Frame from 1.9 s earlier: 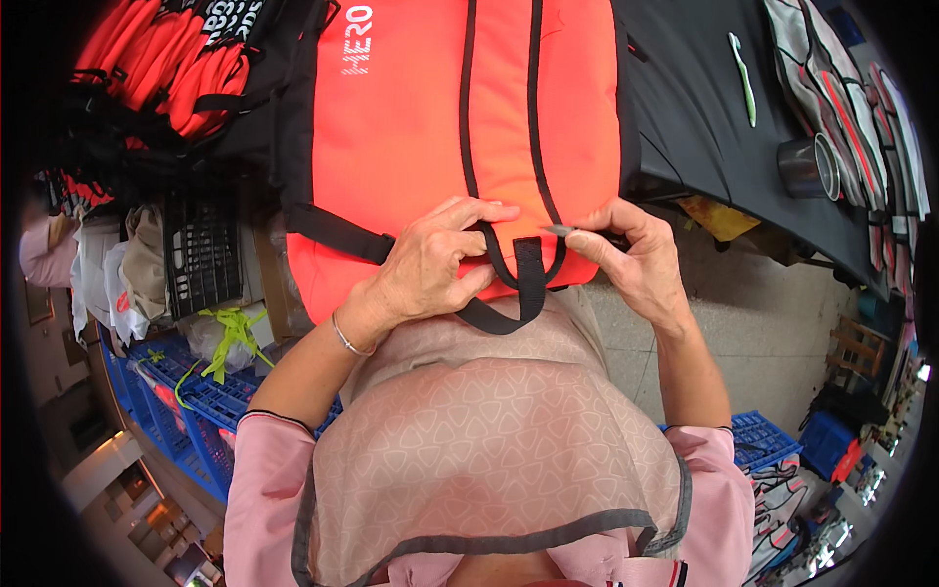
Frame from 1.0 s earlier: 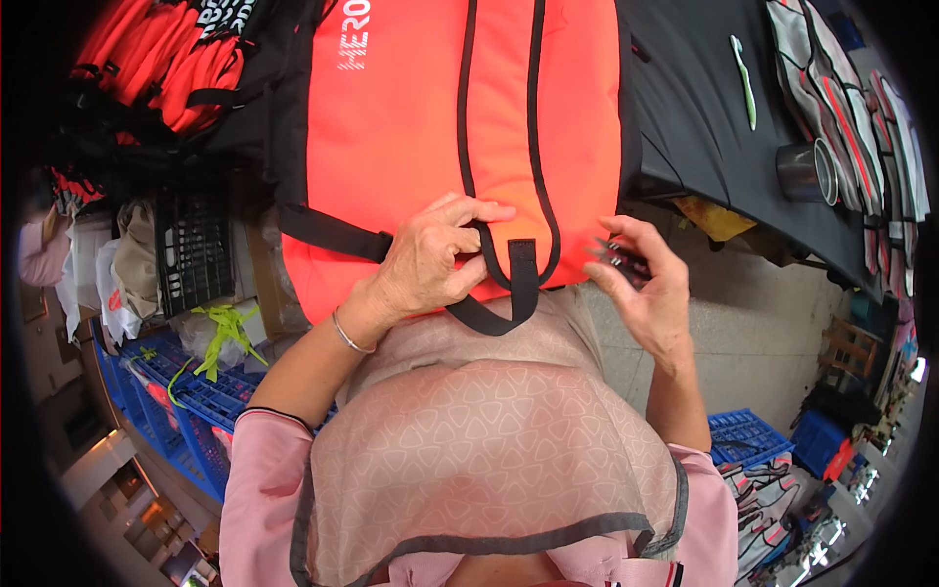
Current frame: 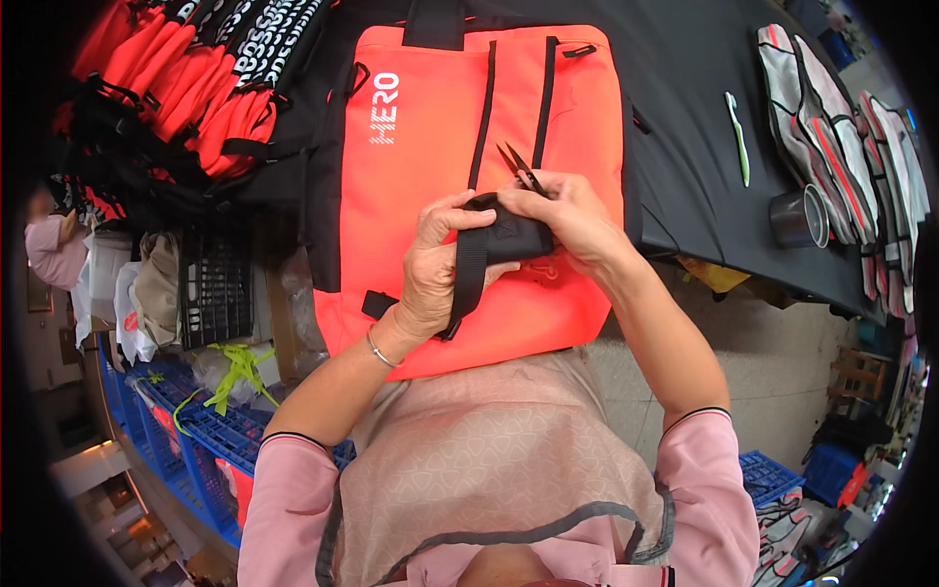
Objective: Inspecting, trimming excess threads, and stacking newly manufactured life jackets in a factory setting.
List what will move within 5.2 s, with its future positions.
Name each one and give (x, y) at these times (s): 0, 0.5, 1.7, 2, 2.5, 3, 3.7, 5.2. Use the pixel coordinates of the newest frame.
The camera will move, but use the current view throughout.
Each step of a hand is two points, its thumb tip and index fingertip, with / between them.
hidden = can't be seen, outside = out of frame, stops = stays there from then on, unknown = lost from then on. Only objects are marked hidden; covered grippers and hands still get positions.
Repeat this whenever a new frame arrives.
thread snips with orange cord: (525, 173) (679, 164) (535, 211) (675, 152) (659, 246) (675, 111) (515, 60) (536, 3)
left hand: (505, 263)/(501, 237) (493, 297)/(503, 287) (264, 129)/(234, 125) (284, 141)/(249, 131) (283, 134)/(254, 125) (498, 392)/(501, 384) (447, 32)/(423, 2) (461, 100)/(475, 75)
right hand: (499, 202)/(498, 204) (652, 149)/(647, 152) (542, 220)/(526, 189) (678, 161)/(673, 135) (623, 263)/(620, 256) (635, 107)/(622, 120) (483, 54)/(480, 76) (519, 5)/(528, 1)

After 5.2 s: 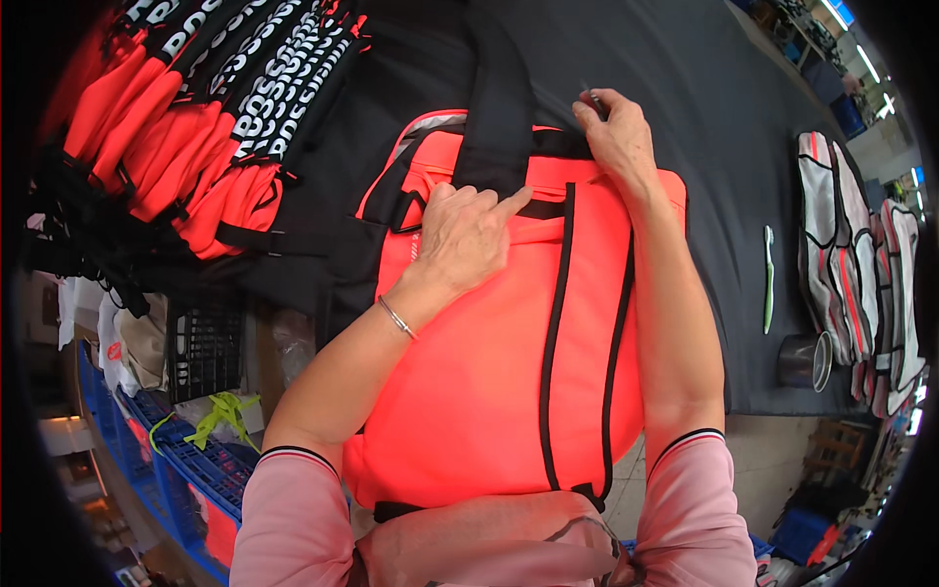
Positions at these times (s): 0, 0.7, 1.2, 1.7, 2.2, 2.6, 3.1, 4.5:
neon orange HERO backpack: (506, 320) (499, 323) (507, 399) (515, 379) (513, 365) (510, 363) (511, 368) (502, 342)
thread snips with orange cord: (596, 103) (582, 78) (710, 256) (596, 322) (586, 407) (589, 408) (587, 423) (600, 125)
left hand: (498, 220)/(517, 192) (440, 137)/(431, 112) (606, 223)/(612, 178) (552, 405)/(558, 368) (540, 405)/(546, 386) (536, 407)/(546, 387) (532, 421)/(542, 399) (513, 415)/(530, 378)
right hand: (578, 104)/(585, 96) (541, 80)/(550, 78) (664, 228)/(683, 189) (568, 333)/(552, 336) (585, 416)/(601, 397) (582, 411)/(598, 397) (586, 422)/(596, 413) (561, 143)/(571, 149)

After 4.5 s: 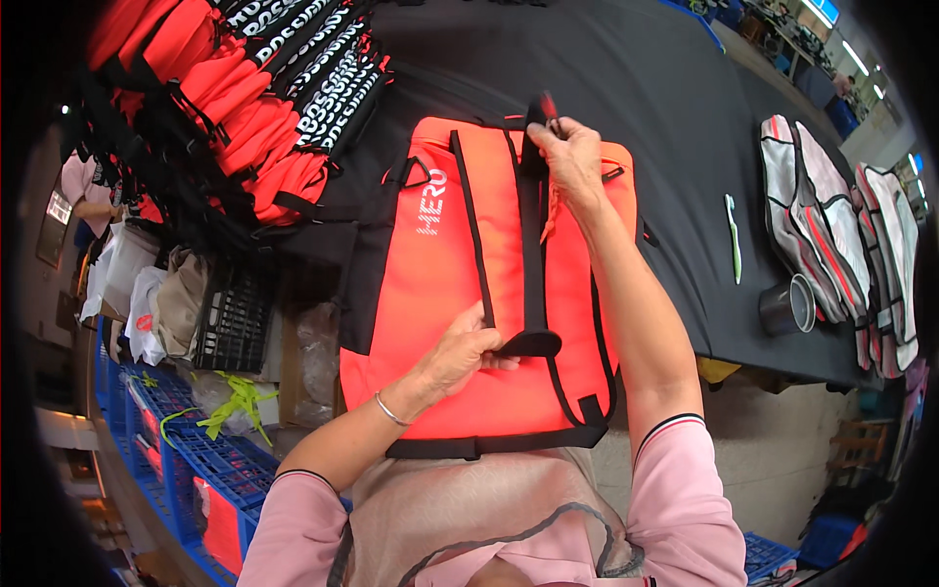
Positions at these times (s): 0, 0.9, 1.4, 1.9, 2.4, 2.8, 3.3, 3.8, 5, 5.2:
neon orange HERO backpack: (491, 279) (490, 297) (482, 297) (494, 291) (483, 295) (482, 300) stops
thread snips with orange cord: (552, 117) (628, 371) (555, 341) (552, 345) (554, 362) (543, 364) (544, 374) (540, 373) (521, 371) (604, 350)
left hand: (503, 341)/(517, 313) (491, 336)/(501, 307) (496, 402)/(499, 378) (489, 385)/(498, 373) (494, 352)/(480, 365) (499, 351)/(483, 366) (497, 346)/(475, 365) (497, 345)/(478, 365) (499, 349)/(480, 367) (495, 348)/(472, 366)
right hand: (525, 132)/(535, 138) (604, 368)/(601, 356) (524, 351)/(536, 329) (528, 351)/(541, 333) (542, 374)/(561, 348) (540, 374)/(552, 352) (544, 386)/(553, 364) (538, 387)/(548, 363) (538, 370)/(533, 359) (574, 360)/(576, 352)

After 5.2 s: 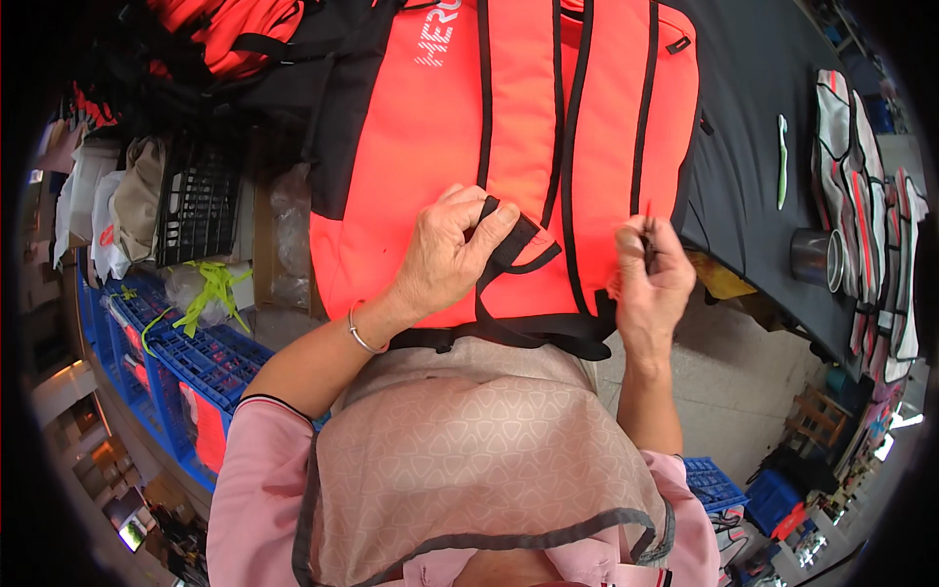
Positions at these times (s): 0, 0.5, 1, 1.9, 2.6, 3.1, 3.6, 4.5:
thread snips with orange cord: (648, 242) (574, 254) (567, 248) (552, 291) (572, 247) (589, 246) (570, 253) (561, 258)
left hand: (518, 214)/(482, 235) (515, 213)/(492, 236) (514, 212)/(505, 232) (516, 207)/(505, 227) (512, 205)/(499, 236) (513, 208)/(503, 238) (527, 217)/(521, 233) (518, 212)/(529, 230)
right hand: (610, 246)/(615, 236) (566, 266)/(591, 254) (561, 257)/(584, 254) (550, 296)/(539, 282) (562, 261)/(589, 249) (582, 253)/(591, 253) (566, 268)/(589, 258) (557, 272)/(581, 260)

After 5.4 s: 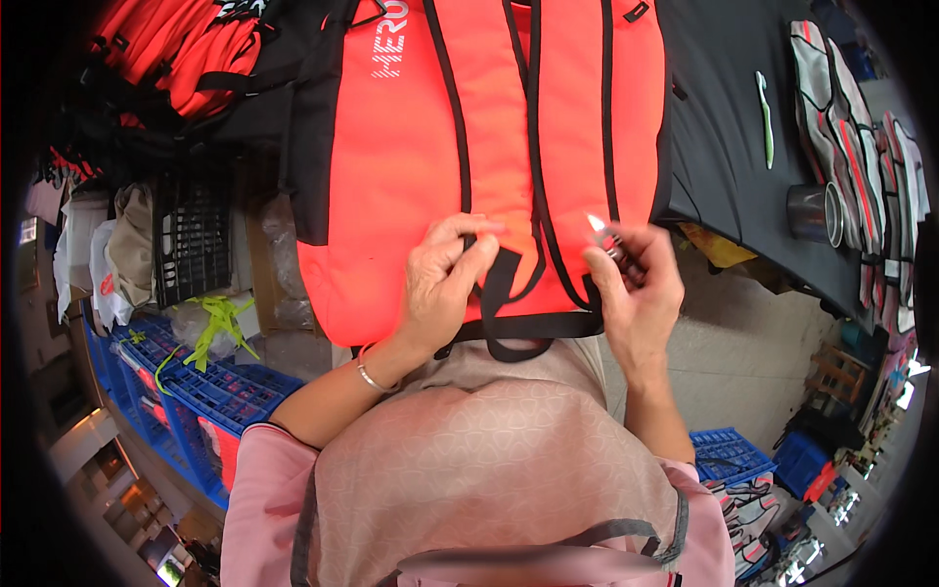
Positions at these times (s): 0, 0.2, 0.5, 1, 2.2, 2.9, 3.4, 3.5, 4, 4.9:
neon orange HERO backpack: (481, 158) (478, 157) (475, 139) (463, 127) (469, 138) (461, 133) (468, 128) (464, 129) (457, 135) (474, 153)
thread snips with orange cord: (613, 244) (558, 182) (644, 97) outside (500, 4) outside (401, 3) (375, 28) (381, 30) (393, 28)
left hand: (482, 238)/(486, 264) (485, 282)/(465, 304) (440, 293)/(400, 297) (527, 199)/(504, 109) (377, 65)/(344, 49) (371, 81)/(330, 56) (323, 114)/(324, 103) (317, 108)/(333, 104) (312, 102)/(339, 102) (338, 242)/(330, 217)
right hand: (581, 255)/(611, 236) (529, 219)/(570, 171) (618, 85)/(629, 80) outside (482, 9)/(486, 0) outside (405, 11)/outside (371, 36)/(374, 1) (365, 41)/(377, 15) (376, 35)/(381, 12)

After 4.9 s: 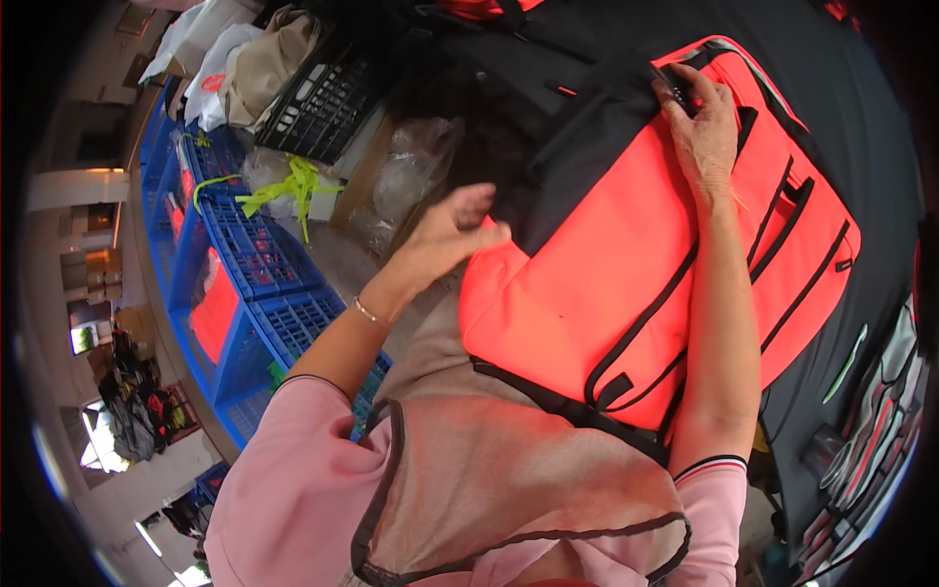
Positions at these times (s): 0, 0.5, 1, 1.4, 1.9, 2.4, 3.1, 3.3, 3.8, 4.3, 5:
neon orange HERO backpack: (660, 247) (663, 249) (661, 246) (671, 233) (665, 223) (667, 218) (668, 209) (685, 219) (662, 226) (649, 207) (639, 194)
thread snips with orange cord: (675, 91) (607, 146) (685, 145) (766, 259) (760, 254) (759, 256) (754, 254) (761, 262) (848, 322) (842, 310) (842, 310)
green and white toothbrush: (847, 364) (847, 364) (847, 364) (847, 364) (847, 364) (847, 364) (847, 364) (847, 364) (847, 364) (850, 356) (823, 479)
left hand: (506, 234)/(500, 197) (518, 275)/(500, 246) (513, 271)/(494, 234) (518, 197)/(485, 141) (547, 84)/(550, 98) (546, 86)/(558, 105) (597, 49)/(597, 70) (604, 60)/(600, 73) (570, 48)/(551, 47) (561, 37)/(546, 32) (544, 30)/(537, 20)
right hand: (659, 84)/(674, 67) (595, 150)/(604, 139) (660, 132)/(660, 122) (762, 251)/(764, 236) (753, 247)/(756, 230) (751, 251)/(756, 234) (749, 239)/(749, 234) (752, 246)/(756, 239) (839, 316)/(844, 315) (835, 369)/(839, 368) (814, 485)/(813, 487)

